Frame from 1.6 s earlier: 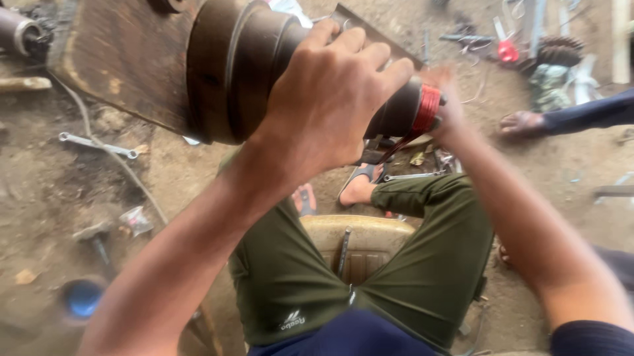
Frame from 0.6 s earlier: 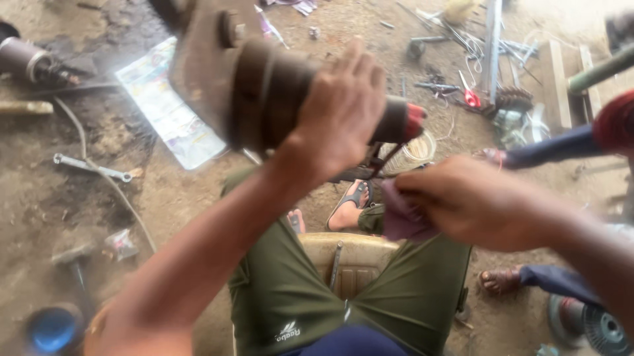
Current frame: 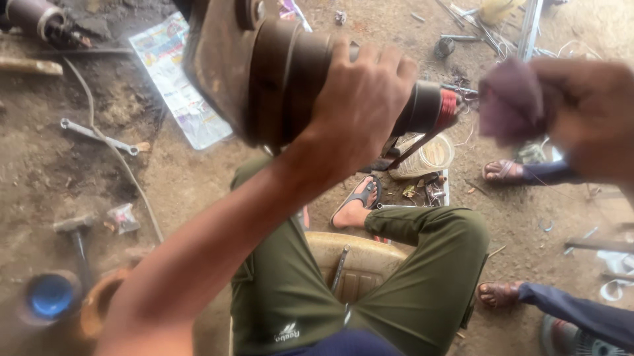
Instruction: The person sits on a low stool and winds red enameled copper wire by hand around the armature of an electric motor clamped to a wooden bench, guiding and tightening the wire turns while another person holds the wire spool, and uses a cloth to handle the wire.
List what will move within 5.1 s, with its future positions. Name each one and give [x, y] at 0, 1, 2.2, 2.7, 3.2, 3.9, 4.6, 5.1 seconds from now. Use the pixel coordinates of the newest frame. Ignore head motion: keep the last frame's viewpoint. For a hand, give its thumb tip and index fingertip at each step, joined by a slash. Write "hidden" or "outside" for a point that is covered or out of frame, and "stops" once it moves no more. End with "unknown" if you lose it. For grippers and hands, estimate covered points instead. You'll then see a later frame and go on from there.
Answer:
small purple cloth: [511, 101] hidden [394, 152] [407, 144] [407, 140] [399, 175] [391, 208] [476, 216]
red enameled copper wire: [446, 109] [424, 174] [382, 158] [385, 151] [388, 144] [419, 169] [435, 124] [467, 144]
left hand: [377, 107]/[394, 67] [399, 155]/[454, 118] [364, 174]/[424, 159] unknown
right hand: [515, 87]/[483, 95] [421, 167]/[420, 145] [396, 170]/[392, 149] [404, 163]/[404, 153] [398, 150]/[397, 128] [389, 181]/[393, 167] [411, 209]/[406, 207] [483, 216]/[477, 229]

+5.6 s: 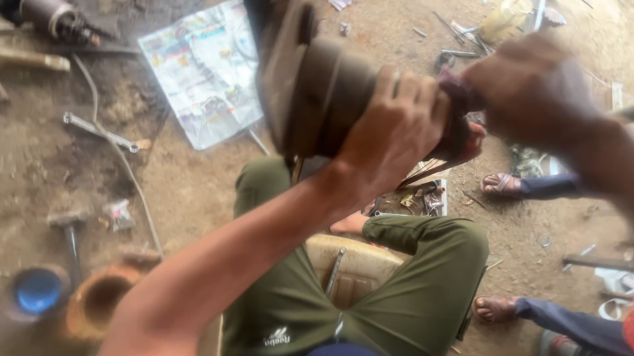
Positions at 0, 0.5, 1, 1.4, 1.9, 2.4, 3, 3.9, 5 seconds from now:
small purple cloth: [458, 91] [432, 120] [415, 140] [416, 154] [432, 167] [442, 173] [432, 163] [433, 156] [421, 149]
red enameled copper wire: [474, 140] [462, 182] [407, 197] [406, 188] [427, 205] [437, 212] [433, 214] [443, 207] [416, 184]
left hand: [422, 118]/[419, 89] [435, 149]/[467, 119] [423, 171]/[466, 162] [411, 170]/[459, 159] [430, 188]/[480, 174] [436, 189]/[482, 177] [443, 198]/[484, 177] [434, 182]/[480, 169] [411, 176]/[458, 157]
right hand: [463, 89]/[472, 89] [436, 155]/[438, 134] [408, 154]/[424, 138] [417, 171]/[424, 159] [427, 190]/[438, 172] [437, 200]/[448, 178] [428, 183]/[437, 165] [422, 180]/[432, 164] [410, 175]/[417, 145]

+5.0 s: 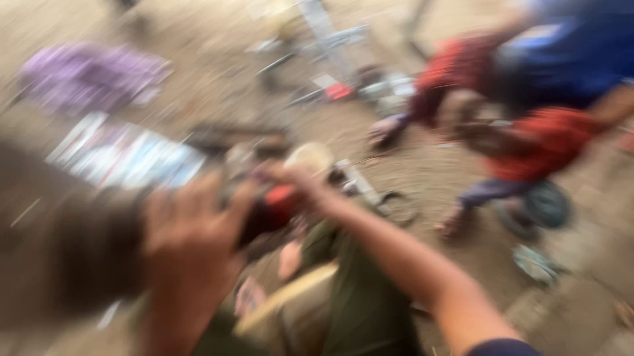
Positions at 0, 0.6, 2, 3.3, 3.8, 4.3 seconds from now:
small purple cloth: [260, 175] [252, 170] hidden [245, 190] stops
red enameled copper wire: [280, 203] [302, 197] [273, 217] [217, 192] [211, 198] [222, 205]
left hand: [226, 227]/[241, 186] [235, 213]/[247, 180] [230, 242]/[249, 193] [191, 189]/[178, 145] unknown
right hand: [270, 200]/[253, 175] [259, 186]/[252, 172] [285, 215]/[274, 198] [257, 199]/[244, 187] [257, 197]/[247, 183] [250, 175]/[239, 172]

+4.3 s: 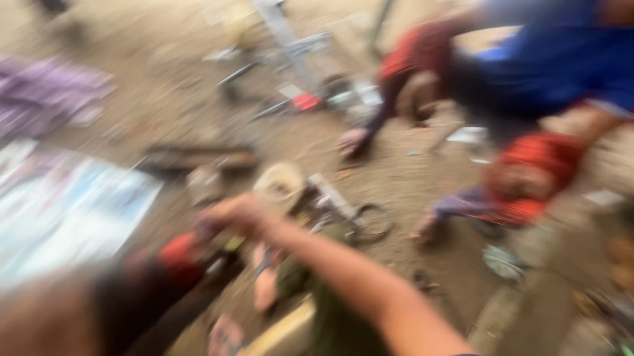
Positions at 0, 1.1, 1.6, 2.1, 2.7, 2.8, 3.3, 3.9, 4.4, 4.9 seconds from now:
small purple cloth: [205, 229] [192, 216] [123, 81] [106, 79] [168, 188] [176, 202] [209, 259] [229, 278] [251, 310] [229, 336]
red enameled copper wire: [180, 257] [213, 249] [202, 271] [218, 271] [282, 197] [270, 157] [205, 130] [194, 175] [197, 217] [140, 298]
left hand: [110, 283]/[65, 245] [132, 285]/[146, 235] unknown
right hand: [212, 218]/[199, 214] [191, 207]/[179, 207] [107, 69]/[91, 60] [83, 73]/[50, 55] [251, 229]/[252, 229] [239, 236]/[242, 234] [202, 258]/[201, 261] [237, 272]/[235, 284] [241, 303]/[245, 320] [236, 326]/outside

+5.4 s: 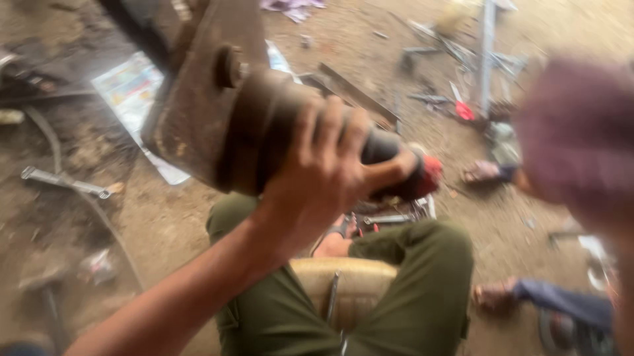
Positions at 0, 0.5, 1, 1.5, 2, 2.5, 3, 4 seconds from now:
small purple cloth: [580, 138] [424, 121] [359, 113] [353, 204] [461, 219] [392, 216] [355, 214] hidden
red enameled copper wire: [428, 175] [422, 166] [414, 166] [430, 128] [423, 137] [415, 140] [390, 121] [395, 151]
left hand: [365, 156]/[402, 145] [365, 153]/[388, 132] [354, 159]/[388, 128] [368, 112]/[400, 100] [359, 122]/[390, 102] [346, 129]/[365, 102] [336, 112]/[360, 90] [348, 126]/[366, 105]
right hand: [538, 96]/[518, 109] [465, 65]/[461, 68] [354, 129]/[355, 124] [358, 207]/[356, 204] [463, 200]/[452, 214] [377, 118]/[370, 116] [354, 209]/[349, 194] [360, 184]/[356, 177]

